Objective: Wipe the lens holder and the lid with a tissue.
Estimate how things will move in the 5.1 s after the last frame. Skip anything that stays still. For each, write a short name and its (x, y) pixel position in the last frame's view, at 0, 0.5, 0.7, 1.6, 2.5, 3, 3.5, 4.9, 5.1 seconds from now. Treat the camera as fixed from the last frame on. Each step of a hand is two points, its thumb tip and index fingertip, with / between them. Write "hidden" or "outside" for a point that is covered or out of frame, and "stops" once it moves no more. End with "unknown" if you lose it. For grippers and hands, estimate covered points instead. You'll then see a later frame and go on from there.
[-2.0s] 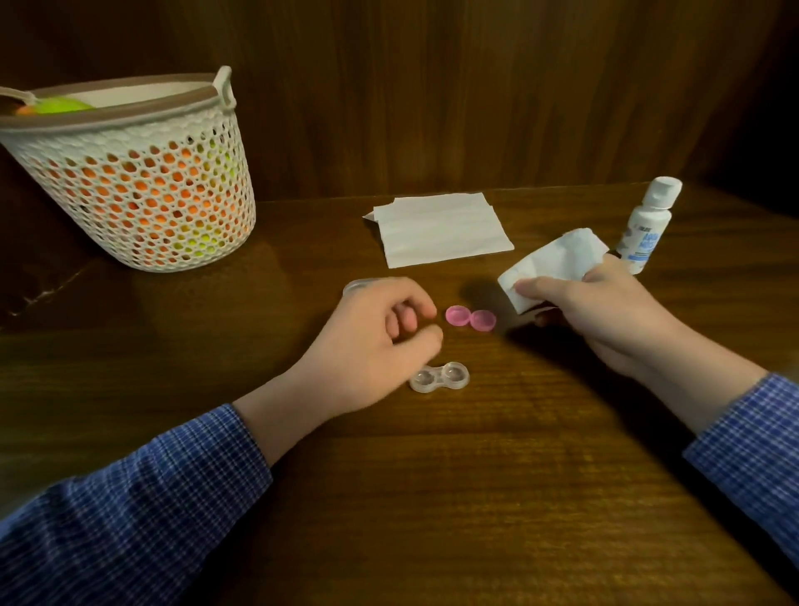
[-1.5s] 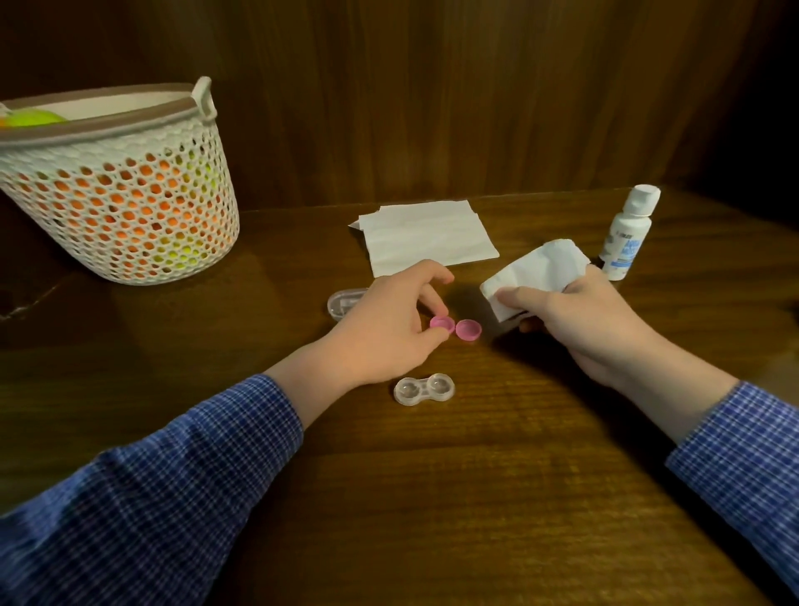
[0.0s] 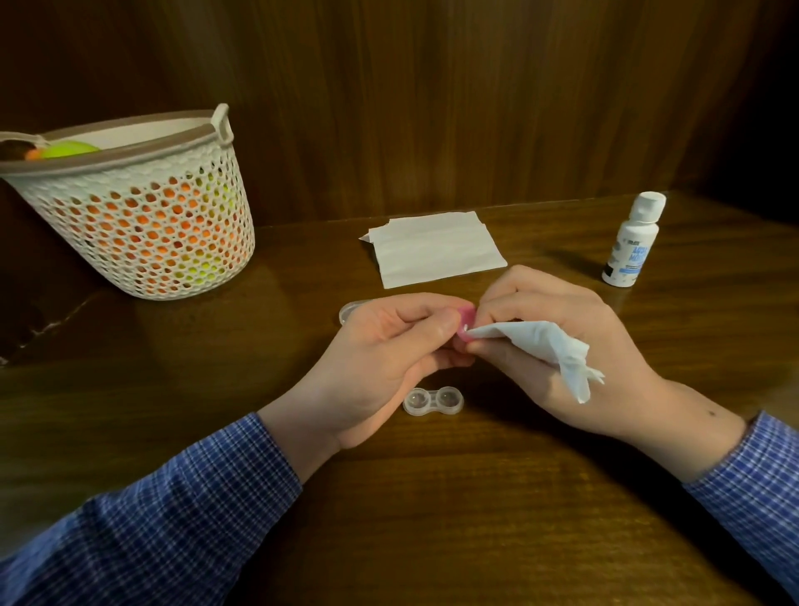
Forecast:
folded white tissue: (547, 345) (543, 334) (542, 343) (544, 356) (518, 341) (550, 275) (534, 278) (521, 281) (527, 278)
pink lens holder lid: (466, 324) (462, 310) (461, 323) (461, 322) (453, 310) (439, 315) (428, 350) hidden hidden
left hand: (446, 318)/(477, 316) (455, 311)/(469, 310) (450, 307)/(474, 339) (451, 318)/(481, 320) (438, 315)/(469, 308) (438, 319)/(446, 289) (431, 351)/(435, 336) (469, 340)/(467, 286) (467, 331)/(462, 285)
right hand: (468, 341)/(457, 329) (469, 339)/(463, 315) (468, 333)/(462, 331) (466, 324)/(454, 322) (473, 332)/(461, 346) (508, 292)/(494, 292) (494, 299)/(511, 296) (491, 311)/(488, 311) (493, 307)/(484, 310)

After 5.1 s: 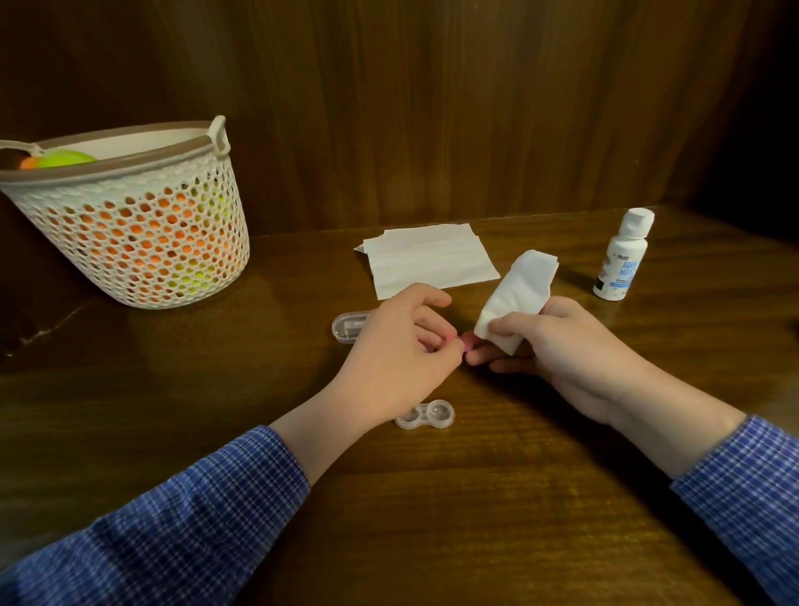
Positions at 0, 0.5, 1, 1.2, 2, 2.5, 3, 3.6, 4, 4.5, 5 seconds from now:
folded white tissue: (518, 292) (544, 272) (512, 366) (518, 356) (529, 367) (517, 367) (498, 385) (503, 369) (503, 353) (569, 263) (566, 261)
pink lens holder lid: (459, 344) (435, 320) (449, 325) (449, 325) (459, 325) (461, 325) (458, 322) (451, 327) (451, 328) (445, 309) (463, 343)
left hand: (459, 343)/(454, 298) (439, 332)/(417, 284) (438, 334)/(429, 291) (439, 338)/(437, 300) (442, 333)/(469, 328) (445, 328)/(479, 340) (444, 316)/(470, 339) (441, 327)/(472, 342) (441, 325)/(470, 339) (445, 305)/(459, 282) (462, 347)/(484, 329)
right hand: (485, 320)/(476, 323) (489, 294)/(480, 302) (467, 347)/(444, 321) (461, 347)/(446, 334) (456, 343)/(451, 333) (468, 357)/(465, 332) (462, 351)/(450, 320) (461, 349)/(448, 332) (460, 347)/(448, 346) (520, 270)/(545, 260) (522, 272)/(544, 251)

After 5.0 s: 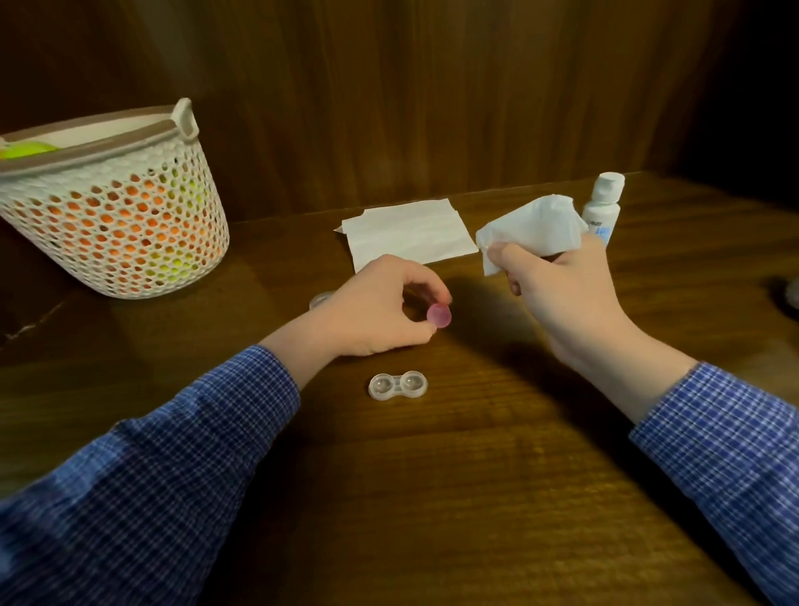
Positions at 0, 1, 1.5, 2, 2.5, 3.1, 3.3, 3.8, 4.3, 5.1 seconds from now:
folded white tissue: (533, 229) (426, 343) (431, 338) (429, 348) (446, 352) (436, 340) (437, 339) (437, 346) (463, 262) (417, 286)
pink lens holder lid: (438, 316) (431, 325) stops
clear two-well lens holder: (397, 385) (399, 387) (405, 383) (413, 398) (420, 402) (396, 386) (404, 392) (410, 386) (405, 396) (403, 397)
left hand: (436, 320)/(456, 301) (406, 393)/(410, 379) (448, 398)/(403, 404) (431, 416)/(407, 386) (434, 416)/(424, 340) (449, 401)/(412, 316) (434, 421)/(412, 322) (439, 402)/(414, 366) (463, 399)/(409, 371) (424, 422)/(411, 389)
right hand: (490, 242)/(513, 219) (420, 363)/(437, 386) (420, 362)/(443, 369) (411, 373)/(422, 383) (432, 379)/(433, 384) (421, 363)/(437, 371) (420, 363)/(438, 373) (420, 373)/(437, 388) (463, 284)/(465, 295) (438, 268)/(433, 261)

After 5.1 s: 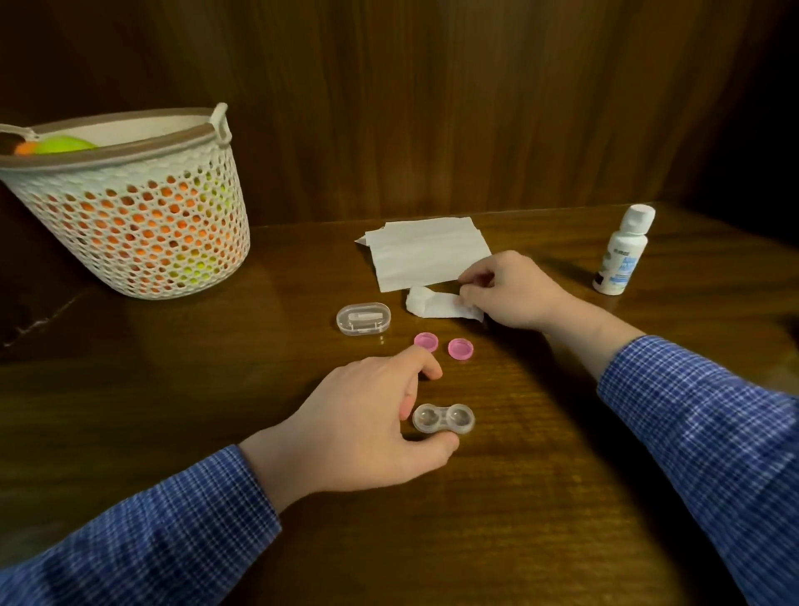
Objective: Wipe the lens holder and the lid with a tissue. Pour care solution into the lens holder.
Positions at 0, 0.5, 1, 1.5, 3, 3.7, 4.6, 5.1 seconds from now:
white care solution bottle: (623, 251) (623, 251) (610, 236) (466, 359) (516, 321) (490, 346) (483, 351) (484, 353)
left hand: (464, 445)/(453, 411) (469, 421)/(459, 410) (461, 392)/(457, 374) (416, 321)/(436, 306) (446, 394)/(451, 363) (454, 434)/(457, 419) stops
right hand: (463, 287)/(456, 279) (646, 273)/(669, 256) (578, 245)/(590, 235) (448, 381)/(439, 384) (507, 299)/(484, 309) (463, 334)/(459, 336) (463, 348)/(452, 349) (466, 351)/(451, 348)

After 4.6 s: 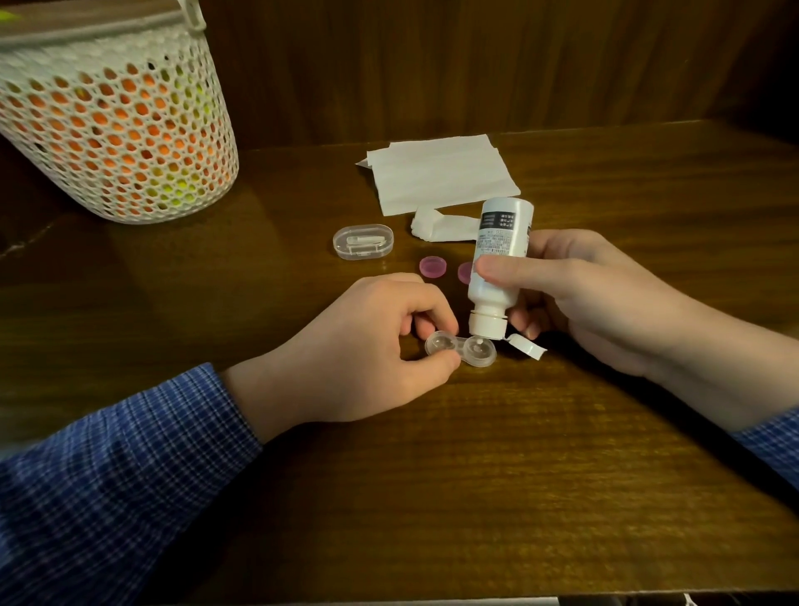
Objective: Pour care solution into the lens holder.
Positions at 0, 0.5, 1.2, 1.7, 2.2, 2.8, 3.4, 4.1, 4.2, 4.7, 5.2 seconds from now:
right hand: (476, 262)/(462, 269) (479, 263)/(461, 267) (479, 267)/(462, 264) (483, 268)/(461, 263) (481, 265)/(464, 257) (485, 252)/(466, 254) (481, 248)/(471, 255) stops

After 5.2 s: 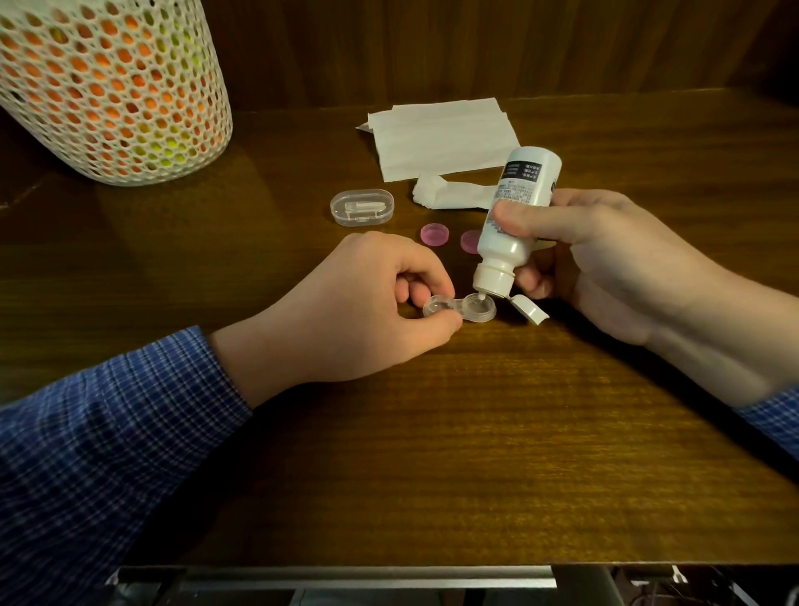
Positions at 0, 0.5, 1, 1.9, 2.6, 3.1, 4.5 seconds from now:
clear two-well lens holder: (459, 307) (459, 305) (458, 305) (457, 308) (458, 308) (459, 308) (476, 314)
white care solution bottle: (516, 220) (517, 218) (517, 220) (515, 222) (516, 220) (515, 222) (536, 208)
left hand: (458, 320)/(461, 306) (457, 316)/(461, 306) (458, 317)/(461, 305) (459, 321)/(462, 306) (458, 322)/(461, 308) (459, 323)/(461, 309) (472, 346)/(465, 331)
right hand: (487, 207)/(479, 220) (491, 204)/(480, 229) (489, 204)/(480, 225) (485, 208)/(480, 218) (485, 205)/(478, 227) (487, 206)/(479, 223) (514, 175)/(504, 192)

